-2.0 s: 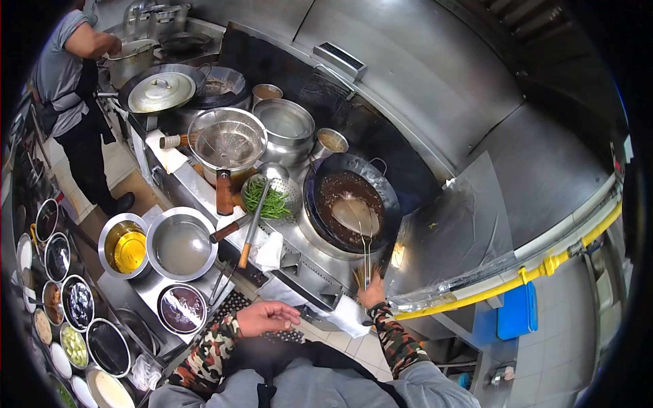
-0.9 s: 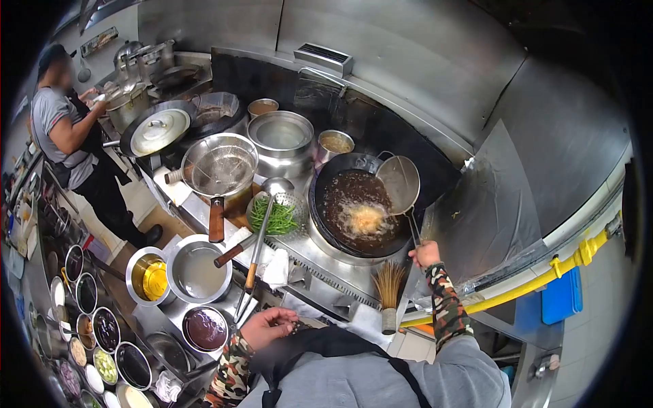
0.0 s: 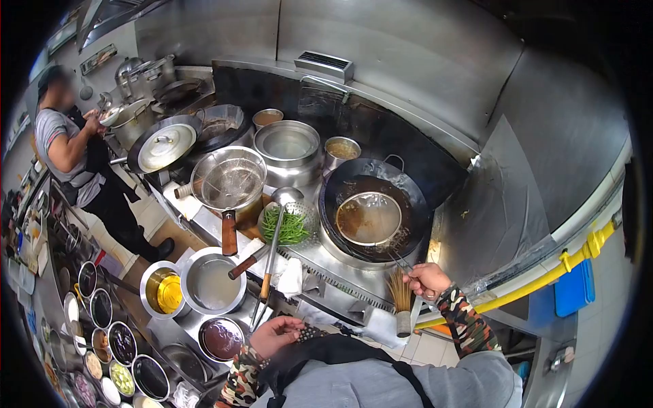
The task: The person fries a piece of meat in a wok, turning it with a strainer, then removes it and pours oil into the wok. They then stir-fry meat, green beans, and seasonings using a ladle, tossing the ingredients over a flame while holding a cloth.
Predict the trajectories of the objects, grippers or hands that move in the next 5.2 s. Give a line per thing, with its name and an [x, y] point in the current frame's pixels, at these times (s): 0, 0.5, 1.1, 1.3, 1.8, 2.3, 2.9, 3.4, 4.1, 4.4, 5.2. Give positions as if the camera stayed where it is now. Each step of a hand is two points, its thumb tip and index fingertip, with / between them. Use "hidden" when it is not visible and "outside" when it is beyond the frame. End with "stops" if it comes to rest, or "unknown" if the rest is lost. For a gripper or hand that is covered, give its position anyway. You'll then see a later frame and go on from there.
fine mesh skimmer with metal handle: [369, 218] [373, 195] [375, 196] [373, 202] [448, 209] [409, 219] [387, 217] [374, 211] [394, 206] [381, 206] [406, 204]
piece of fried meat: [377, 228] [377, 228] [377, 228] [377, 228] [377, 228] [377, 228] [365, 211] [357, 200] [376, 195] [368, 192] [390, 198]
left hand: [296, 335]/[301, 322] [297, 335]/[302, 325] [302, 337]/[307, 324] [307, 337]/[312, 325] [311, 343]/[315, 330] [309, 338]/[314, 327] [304, 337]/[308, 326] [283, 329]/[286, 319] [273, 321]/[275, 314] [279, 317]/[281, 311] [293, 313]/[294, 308]
right hand: [411, 271]/[407, 278] [392, 227]/[391, 223] [403, 258]/[401, 264] [402, 267]/[400, 272] [445, 266]/[446, 265] [415, 285]/[414, 287] [392, 273]/[392, 277] [370, 262]/[369, 263] [380, 258]/[379, 261] [379, 257]/[378, 257] [409, 263]/[411, 262]

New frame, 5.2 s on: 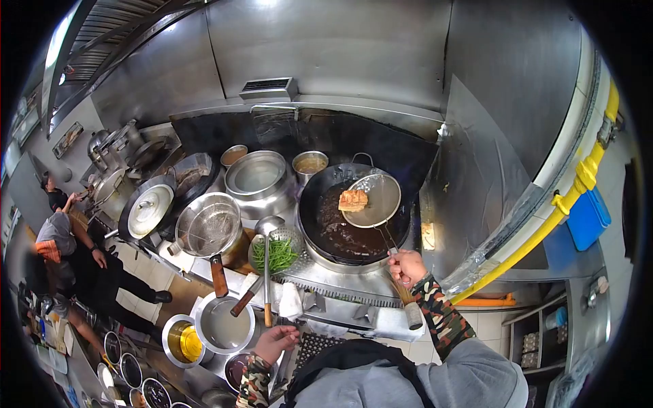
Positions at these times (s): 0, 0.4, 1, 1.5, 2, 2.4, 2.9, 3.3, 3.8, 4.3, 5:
fine mesh skimmer with metal handle: [371, 201] [364, 216] [351, 223] [333, 228] [333, 228] [333, 224] [321, 223] [318, 224] [325, 227] [328, 224] [333, 225]
large wire strainer with wooden handle: [208, 225] [208, 225] [208, 225] [207, 212] [352, 179] [372, 199] [357, 196] [354, 197] [356, 210] [357, 207] [366, 191]
piece of fried meat: [353, 201] [363, 207] [352, 209] [339, 211] [339, 211] [339, 219] [329, 224] [328, 226] [335, 222] stops
left hand: [292, 335]/[294, 329] [287, 336]/[289, 330] [226, 322]/[229, 325] [227, 264]/[231, 269] [300, 258]/[299, 266] [318, 275]/[321, 277] [314, 275]/[308, 282] [310, 277]/[307, 282] [317, 276]/[315, 281] [322, 272]/[317, 279] [326, 274]/[322, 281]
right hand: [393, 257]/[395, 256] [389, 263]/[387, 261] [344, 264]/[342, 269] [306, 324]/[304, 326] [397, 247]/[397, 236] [429, 202]/[424, 198] [413, 193]/[411, 191] [410, 191]/[405, 189] [407, 202]/[404, 200] [411, 211]/[410, 209] [423, 189]/[417, 188]

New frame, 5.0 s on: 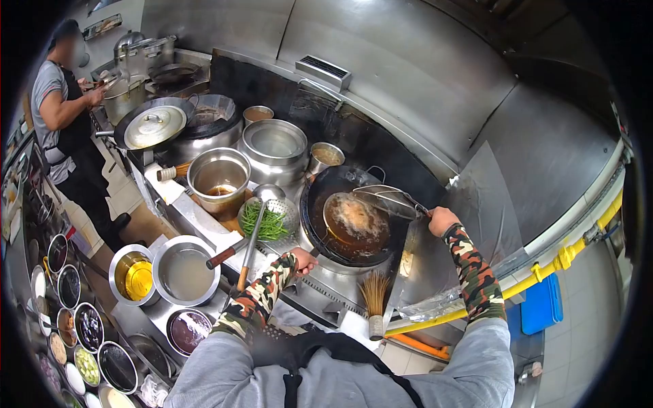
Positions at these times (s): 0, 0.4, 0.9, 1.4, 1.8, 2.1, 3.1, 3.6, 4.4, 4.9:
large wire strainer with wooden handle: [387, 201] [383, 212] [375, 218] [385, 204] [378, 206] [372, 217] [362, 234] stops
piece of fried meat: [354, 214] [353, 215] [354, 213] [351, 213] [351, 214] [349, 215] [345, 202] stops
left hand: [317, 260]/[312, 265] [318, 262]/[315, 267] [317, 264]/[313, 270] [319, 264]/[314, 271] [314, 266]/[308, 272] [317, 266]/[312, 270] [286, 377]/[277, 380] outside [210, 399]/[209, 400] [216, 383]/[215, 384]
right hand: [435, 220]/[429, 216] [430, 233]/[425, 229] [417, 234]/[418, 235] [433, 223]/[430, 223] [423, 223]/[421, 221] [414, 236]/[414, 235] [341, 320]/[337, 315] [324, 353]/[320, 347] outside [346, 371]/[347, 372]

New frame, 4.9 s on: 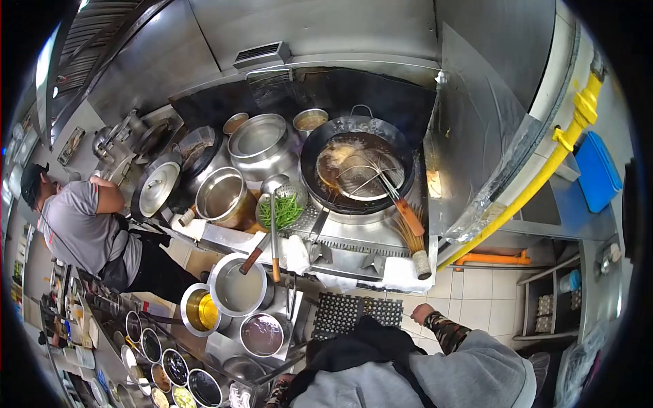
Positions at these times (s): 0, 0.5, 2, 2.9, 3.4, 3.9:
left hand: [299, 370]/[299, 371] [300, 336]/[299, 337] [289, 339]/[293, 339] unknown
right hand: [415, 318]/[416, 318] [425, 343]/[425, 343] [416, 344]/[418, 344] [410, 336]/[411, 334] stops

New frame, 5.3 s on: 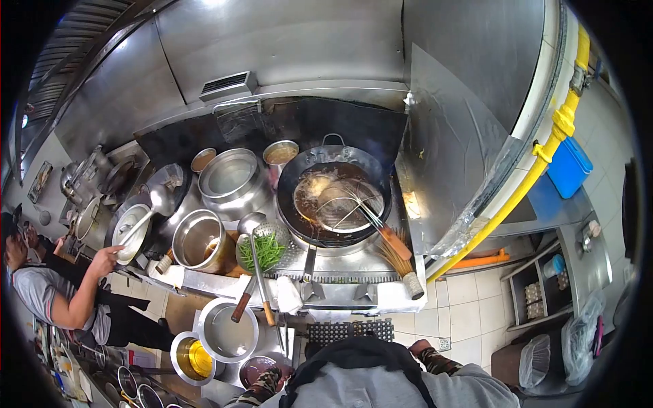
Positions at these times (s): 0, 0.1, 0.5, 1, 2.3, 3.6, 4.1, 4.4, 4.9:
large wire strainer with wooden handle: [350, 206] [350, 206] [350, 206] [350, 206] [360, 193] [353, 184] [355, 180] [351, 184] [351, 191]
right hand: [408, 349]/[413, 351] [407, 349]/[412, 353] [407, 350]/[411, 356] [414, 266]/[428, 251] [406, 230]/[405, 210] [405, 214]/[402, 201] [405, 208]/[402, 195] [396, 210]/[396, 202] [398, 223]/[398, 204]

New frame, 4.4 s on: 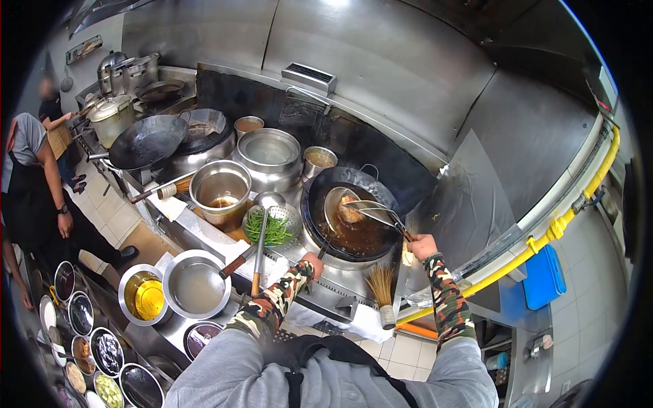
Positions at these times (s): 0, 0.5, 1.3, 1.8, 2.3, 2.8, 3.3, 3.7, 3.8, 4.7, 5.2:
large wire strainer with wooden handle: [372, 212] [370, 219] [397, 208] [400, 205] [405, 212] [401, 214] [402, 217] [403, 218] [404, 219] [408, 222] [330, 188]
left hand: [320, 270]/[320, 267] [325, 258]/[327, 261] [310, 263]/[296, 252] [307, 271]/[304, 264] [311, 270]/[310, 266] [310, 273]/[309, 270] [310, 273]/[309, 269] [308, 274]/[306, 269] [309, 273]/[306, 269] [311, 265]/[307, 259] [276, 275]/[274, 269]
right hand: [409, 245]/[410, 240] [406, 256]/[411, 243] [419, 260]/[414, 259] [419, 256]/[415, 256] [422, 264]/[419, 265] [419, 269]/[417, 269] [416, 274]/[415, 275] [415, 277]/[413, 278] [415, 278]/[413, 279] [415, 281]/[414, 280] [340, 250]/[336, 250]

